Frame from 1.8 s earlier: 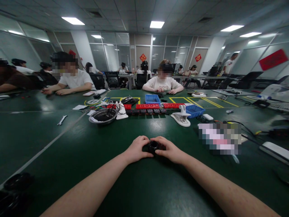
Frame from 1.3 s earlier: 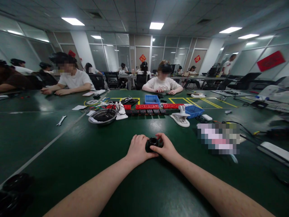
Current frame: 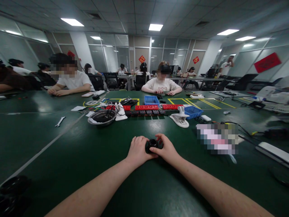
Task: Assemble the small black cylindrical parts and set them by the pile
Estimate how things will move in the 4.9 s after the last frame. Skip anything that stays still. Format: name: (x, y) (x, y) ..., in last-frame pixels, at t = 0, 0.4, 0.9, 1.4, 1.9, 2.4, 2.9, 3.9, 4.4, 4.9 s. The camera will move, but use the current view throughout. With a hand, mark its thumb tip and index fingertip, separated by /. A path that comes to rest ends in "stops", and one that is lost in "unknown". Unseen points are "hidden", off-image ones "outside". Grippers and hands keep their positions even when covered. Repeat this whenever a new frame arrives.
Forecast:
left hand: (156, 155)/(150, 142) (153, 152)/(150, 146) (153, 157)/(154, 148) (155, 154)/(151, 141) (154, 152)/(151, 145) (152, 160)/(153, 151) (155, 154)/(151, 142) (149, 147)/(149, 142) (152, 150)/(150, 144) (154, 159)/(152, 148)
right hand: (151, 148)/(155, 136) (153, 149)/(152, 140) (157, 154)/(151, 143) (152, 148)/(156, 135) (152, 147)/(154, 140) (154, 156)/(150, 144) (151, 149)/(155, 137) (155, 148)/(152, 137) (150, 147)/(154, 140) (155, 153)/(150, 142)

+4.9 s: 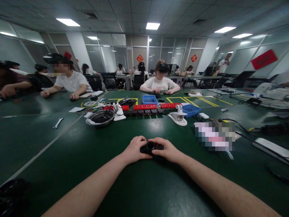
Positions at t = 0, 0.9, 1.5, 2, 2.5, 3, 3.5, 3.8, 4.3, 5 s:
black threaded cylindrical part: (149, 147) (150, 144) (150, 145) (146, 143) (145, 143) (144, 143) (153, 160) (169, 181) (221, 178) (238, 175)
black ring nut: (151, 146) (152, 144) (153, 143) (160, 136) (158, 140) stops
left hand: (152, 158)/(150, 147) (150, 150)/(149, 144) (152, 152)/(149, 144) (152, 149)/(147, 141) (150, 148)/(144, 140) (148, 147)/(143, 138) (160, 166)/(152, 156) (171, 190)/(163, 175) (169, 185)/(163, 175) (168, 180)/(163, 173)
right hand: (153, 152)/(148, 141) (148, 152)/(151, 133) (149, 147)/(150, 136) (158, 139)/(159, 130) (156, 144)/(159, 133) (164, 132)/(165, 132) (168, 178)/(168, 158) (164, 181)/(166, 170) (210, 175)/(217, 170) (243, 165)/(255, 164)

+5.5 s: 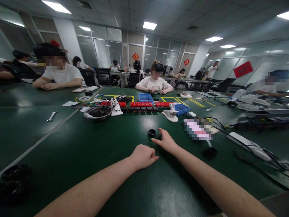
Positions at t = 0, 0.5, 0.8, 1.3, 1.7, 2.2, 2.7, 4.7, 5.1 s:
black ring nut: (152, 133) (192, 182) (218, 171) (231, 150) (215, 149) (216, 154) (216, 156) (213, 154) (213, 154)
left hand: (158, 157)/(152, 158) (158, 149)/(152, 155) stops
right hand: (153, 139)/(158, 129) (190, 186)/(185, 173) (214, 173)/(214, 154) (225, 147)/(233, 144) (213, 150)/(217, 151) (212, 154)/(217, 147) (210, 156)/(215, 148) (138, 143)/(138, 143) (140, 143)/(140, 143)

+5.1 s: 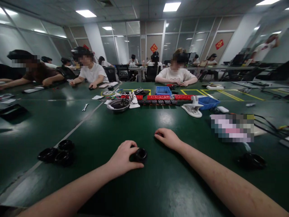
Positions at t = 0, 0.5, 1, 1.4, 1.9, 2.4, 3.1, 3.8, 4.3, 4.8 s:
black cylindrical fitting with ring: (139, 156) (154, 133) (155, 133) (155, 136) (156, 131) (154, 134) (155, 136) (154, 135) (155, 138) (155, 134)
left hand: (142, 165)/(141, 153) (158, 141)/(153, 129) (155, 139)/(152, 132) (154, 146)/(155, 135) (154, 137)/(153, 132) (153, 139)/(152, 134) (153, 144)/(156, 136) (154, 141)/(153, 134) (153, 148)/(158, 137) (156, 141)/(154, 133)
right hand: (156, 135)/(155, 136) (163, 122)/(161, 121) (152, 137)/(156, 129) (157, 141)/(151, 131) (155, 135)/(154, 126) (151, 137)/(154, 130) (156, 140)/(151, 131) (152, 138)/(154, 129) (158, 144)/(151, 133) (153, 137)/(156, 130)

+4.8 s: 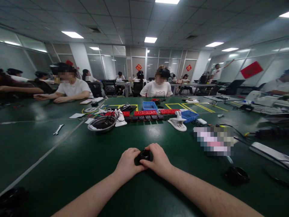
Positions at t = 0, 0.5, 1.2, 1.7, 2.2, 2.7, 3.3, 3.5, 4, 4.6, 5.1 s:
left hand: (146, 166)/(144, 156) (145, 169)/(145, 158) (143, 161)/(143, 156) (147, 165)/(144, 157) (145, 172)/(147, 160) (143, 160)/(142, 155) (146, 166)/(145, 155) (145, 171)/(146, 157) (142, 165)/(143, 152) (148, 165)/(143, 157) (145, 175)/(146, 157)
right hand: (143, 162)/(146, 152) (144, 168)/(141, 155) (144, 162)/(146, 150) (142, 162)/(146, 152) (146, 171)/(141, 156) (143, 160)/(147, 150) (142, 164)/(144, 153) (145, 169)/(141, 155) (145, 165)/(143, 153) (143, 161)/(147, 151) (145, 171)/(140, 157)

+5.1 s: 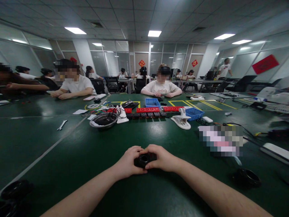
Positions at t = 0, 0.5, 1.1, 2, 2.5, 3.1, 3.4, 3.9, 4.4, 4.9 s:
black cylindrical fitting with ring: (144, 160) (147, 153) (147, 153) (144, 158) (145, 154) (145, 154) (145, 164) (145, 153) (144, 155) (142, 164)
left hand: (146, 173)/(148, 155) (144, 161)/(143, 151) (147, 164)/(145, 154) (143, 170)/(146, 153) (145, 163)/(143, 157) (146, 163)/(146, 154) (142, 179)/(148, 158) (142, 160)/(143, 155) (145, 164)/(142, 154) (141, 179)/(147, 159)
right hand: (146, 170)/(141, 155) (145, 160)/(146, 149) (144, 158)/(148, 149) (145, 167)/(141, 153) (144, 159)/(146, 148) (143, 160)/(144, 150) (146, 174)/(140, 158) (145, 158)/(146, 149) (142, 159)/(145, 151) (144, 173)/(137, 158)

